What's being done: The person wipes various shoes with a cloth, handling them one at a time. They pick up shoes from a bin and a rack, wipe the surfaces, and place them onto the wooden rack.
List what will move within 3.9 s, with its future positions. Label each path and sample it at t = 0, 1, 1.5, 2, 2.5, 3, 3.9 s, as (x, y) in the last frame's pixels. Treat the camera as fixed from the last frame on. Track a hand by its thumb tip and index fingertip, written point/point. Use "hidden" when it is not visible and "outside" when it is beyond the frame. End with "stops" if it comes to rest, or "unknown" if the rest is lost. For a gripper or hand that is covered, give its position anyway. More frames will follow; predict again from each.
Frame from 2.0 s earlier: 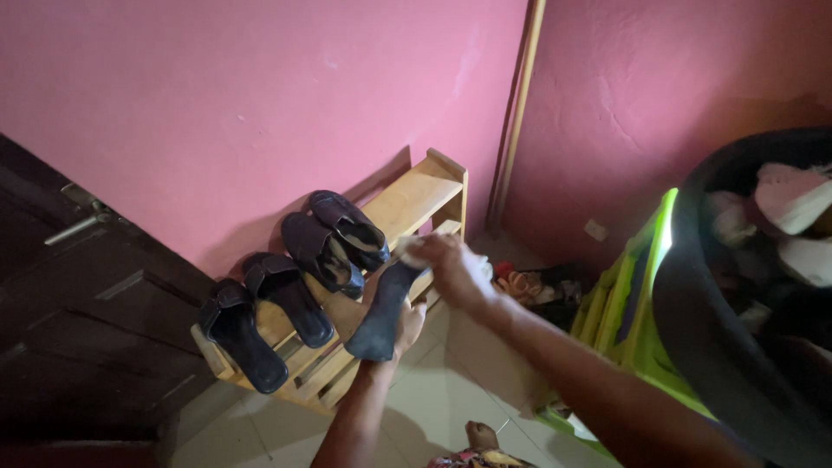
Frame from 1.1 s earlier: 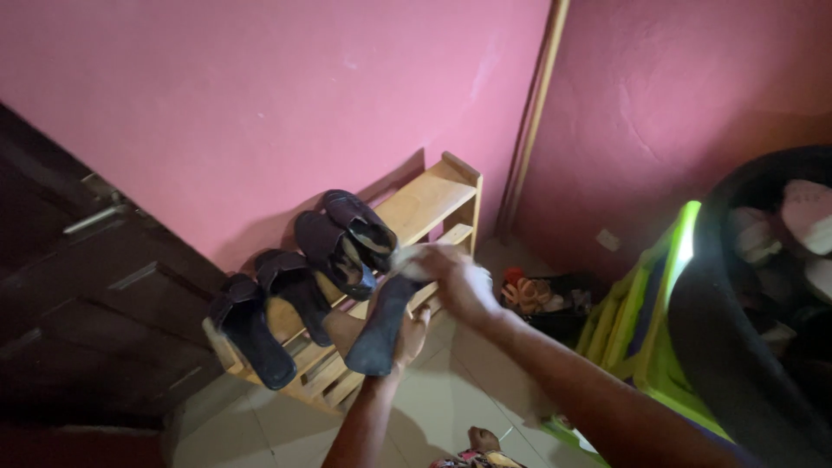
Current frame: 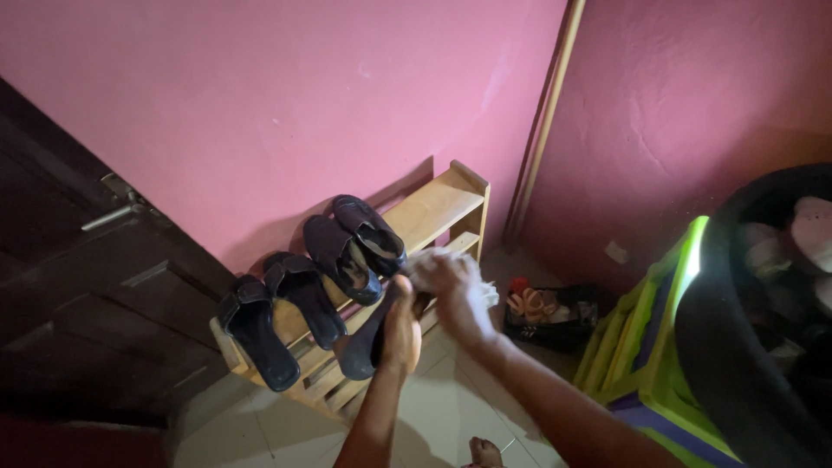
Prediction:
blue heeled shoe: (373, 331) (403, 274) (415, 276) (429, 299) (393, 283) (408, 297) (389, 260)
white cloth: (439, 273) (430, 260) (444, 304) (469, 318) (423, 328) (439, 250) (433, 313)
left hand: (398, 282)/(427, 273) (339, 281)/(399, 268) (374, 275)/(401, 278) (401, 304)/(395, 301) (397, 290)/(410, 295) (405, 298)/(417, 297) (397, 276)/(406, 274)
right hand: (432, 287)/(414, 264) (448, 285)/(429, 257) (431, 318)/(443, 294) (444, 292)/(461, 277) (446, 338)/(429, 320) (442, 268)/(416, 247) (428, 326)/(402, 315)

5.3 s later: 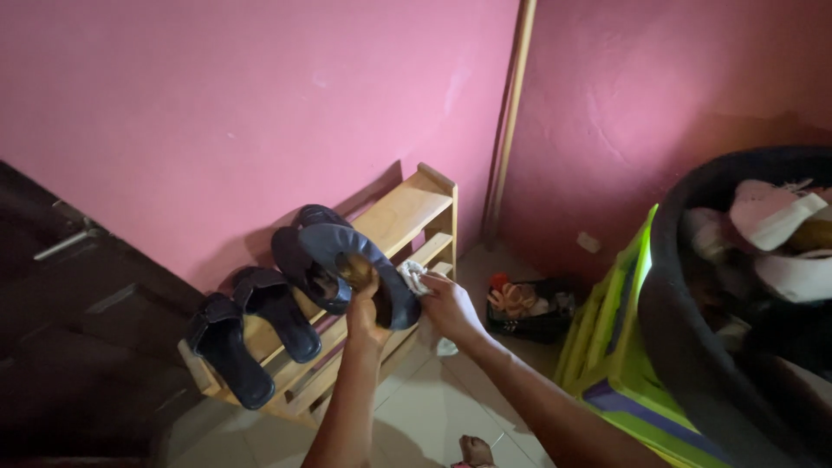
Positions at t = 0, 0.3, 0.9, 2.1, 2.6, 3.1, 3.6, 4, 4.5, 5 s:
blue heeled shoe: (368, 269) (343, 260) (396, 273) (414, 338) (416, 343) (414, 306) (386, 314) (397, 286) (436, 294) (431, 277)
white cloth: (417, 279) (408, 296) (447, 311) (438, 272) (434, 276) (458, 307) (475, 285) (484, 287) (495, 263) (461, 294)
left hand: (375, 272)/(376, 267) (362, 262)/(368, 258) (391, 268)/(400, 272) (382, 254)/(427, 251) (372, 267)/(427, 266) (361, 262)/(417, 260) (439, 298)/(441, 283) (454, 307)/(455, 290) (467, 300)/(465, 283) (400, 270)/(416, 263)
right hand: (426, 298)/(419, 276) (420, 340)/(393, 303) (453, 280)/(445, 266) (432, 292)/(408, 257) (420, 302)/(400, 281) (460, 326)/(429, 305) (440, 291)/(423, 283) (460, 300)/(436, 284) (498, 258)/(485, 237) (466, 325)/(458, 293)

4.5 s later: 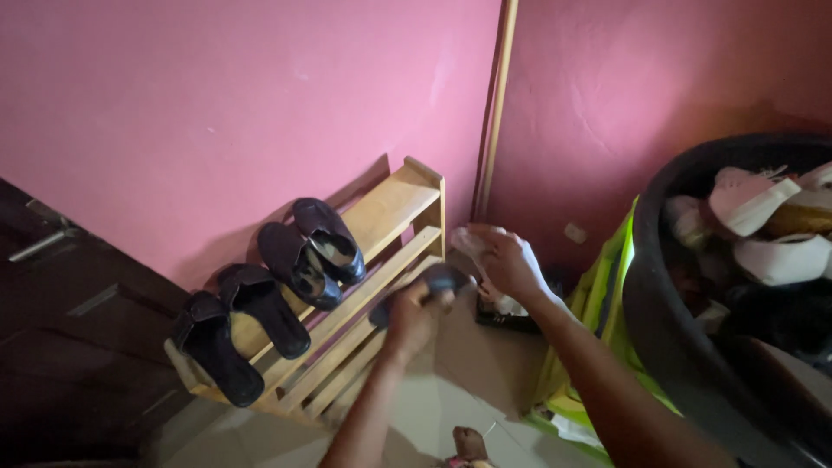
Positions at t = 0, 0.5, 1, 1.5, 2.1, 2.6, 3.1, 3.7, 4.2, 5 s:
blue heeled shoe: (420, 291) (416, 275) (387, 264) (367, 262) (374, 265) (372, 286) (374, 292) (368, 324) (366, 337) (338, 313)
white cloth: (478, 260) (445, 292) (412, 270) (406, 280) (444, 283) (452, 313) (462, 304) (401, 286) (393, 281) (404, 251)
left hand: (451, 297)/(449, 280) (384, 268)/(401, 261) (362, 275)/(375, 264) (345, 271)/(358, 257) (314, 277)/(328, 263) (403, 298)/(387, 294) (404, 303)/(404, 306) (410, 314)/(406, 298) (397, 322)/(394, 301) (347, 276)/(377, 270)
right hand: (481, 254)/(469, 234) (450, 322)/(442, 290) (417, 295)/(408, 269) (418, 309)/(396, 280) (434, 300)/(449, 268) (433, 299)/(434, 275) (439, 290)/(440, 268) (418, 304)/(394, 278) (407, 296)/(379, 279) (406, 284)/(393, 254)

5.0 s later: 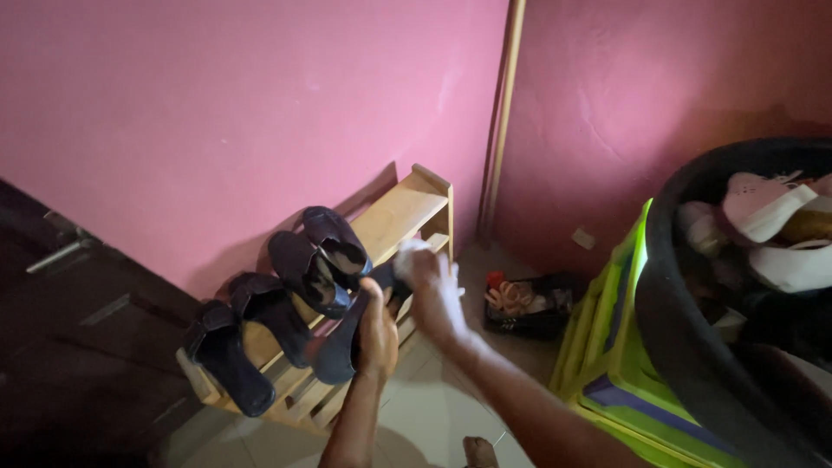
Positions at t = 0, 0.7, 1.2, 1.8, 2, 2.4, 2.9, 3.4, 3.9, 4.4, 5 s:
blue heeled shoe: (354, 325) (355, 317) (367, 286) (394, 294) (395, 293) (399, 300) (363, 290) (370, 290) (365, 288) (383, 289) (382, 293)
white cloth: (419, 261) (396, 280) (430, 311) (420, 259) (422, 268) (412, 257) (388, 316) (386, 297) (445, 285) (398, 309) (422, 320)
left hand: (362, 288)/(391, 281) (318, 300)/(371, 272) (312, 295)/(363, 278) (387, 282)/(408, 274) (408, 293)/(412, 281) (411, 315)/(377, 300) (369, 299)/(372, 289) (375, 301)/(387, 294) (369, 291)/(372, 281) (372, 283)/(370, 277) (371, 282)/(364, 268)
right hand: (422, 294)/(408, 264) (415, 314)/(389, 281) (435, 325)/(427, 301) (402, 293)/(423, 238) (401, 300)/(416, 244) (401, 280)/(402, 243) (406, 337)/(384, 328) (407, 318)/(380, 318) (456, 312)/(437, 293) (398, 332)/(376, 312) (418, 342)/(396, 343)

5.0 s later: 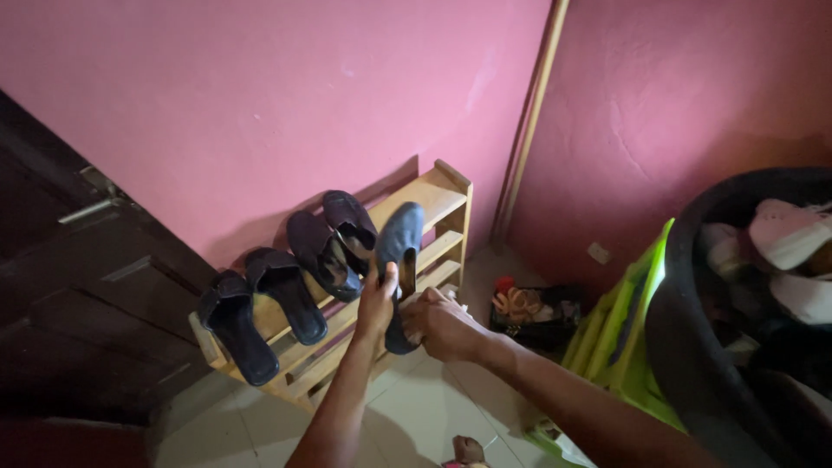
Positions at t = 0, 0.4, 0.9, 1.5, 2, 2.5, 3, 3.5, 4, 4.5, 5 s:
blue heeled shoe: (399, 276) (410, 286) (414, 299) (412, 298) (421, 304) (423, 280) (411, 282) (378, 243) (414, 211) (415, 192) (418, 189)
white cloth: (435, 307) (448, 265) (455, 244) (462, 219) (432, 237) (423, 326) (416, 238) (457, 316) (463, 285) (471, 250) (467, 253)
left hand: (391, 263)/(385, 249) (426, 293)/(391, 257) (414, 310)/(401, 270) (411, 316)/(397, 265) (410, 280)/(415, 270) (419, 279)/(430, 285) (409, 280)/(420, 280) (388, 241)/(386, 231) (427, 228)/(418, 215) (443, 208)/(427, 201) (443, 203)/(428, 193)
right hand: (428, 328)/(407, 325) (464, 286)/(445, 267) (436, 260)/(427, 246) (465, 246)/(457, 219) (435, 268)/(417, 243) (450, 327)/(421, 328) (436, 262)/(416, 238) (454, 318)/(450, 295) (443, 233)/(445, 238) (465, 207)/(459, 214) (463, 209)/(455, 218)

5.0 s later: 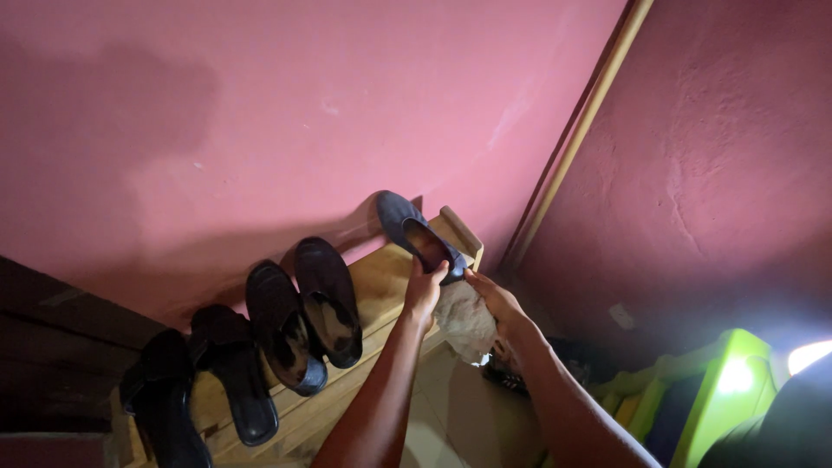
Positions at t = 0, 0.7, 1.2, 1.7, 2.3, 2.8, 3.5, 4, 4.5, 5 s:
blue heeled shoe: (420, 238) (430, 240) (447, 227) stops
white cloth: (465, 321) (467, 328) (471, 329) (502, 359) outside outside outside outside outside outside
blue heeled shoe: hidden hidden hidden hidden outside outside outside outside outside (491, 372)
left hand: (446, 261)/(432, 244) (448, 277)/(442, 262) (429, 285)/(423, 266) (468, 303)/(468, 291) outside outside outside outside outside/(747, 318) (439, 346)/(474, 332)
right hand: (468, 271)/(459, 276) (467, 278)/(458, 284) (475, 285)/(468, 293) (521, 310)/(504, 303) outside outside outside outside outside/(793, 459) (485, 409)/(480, 396)

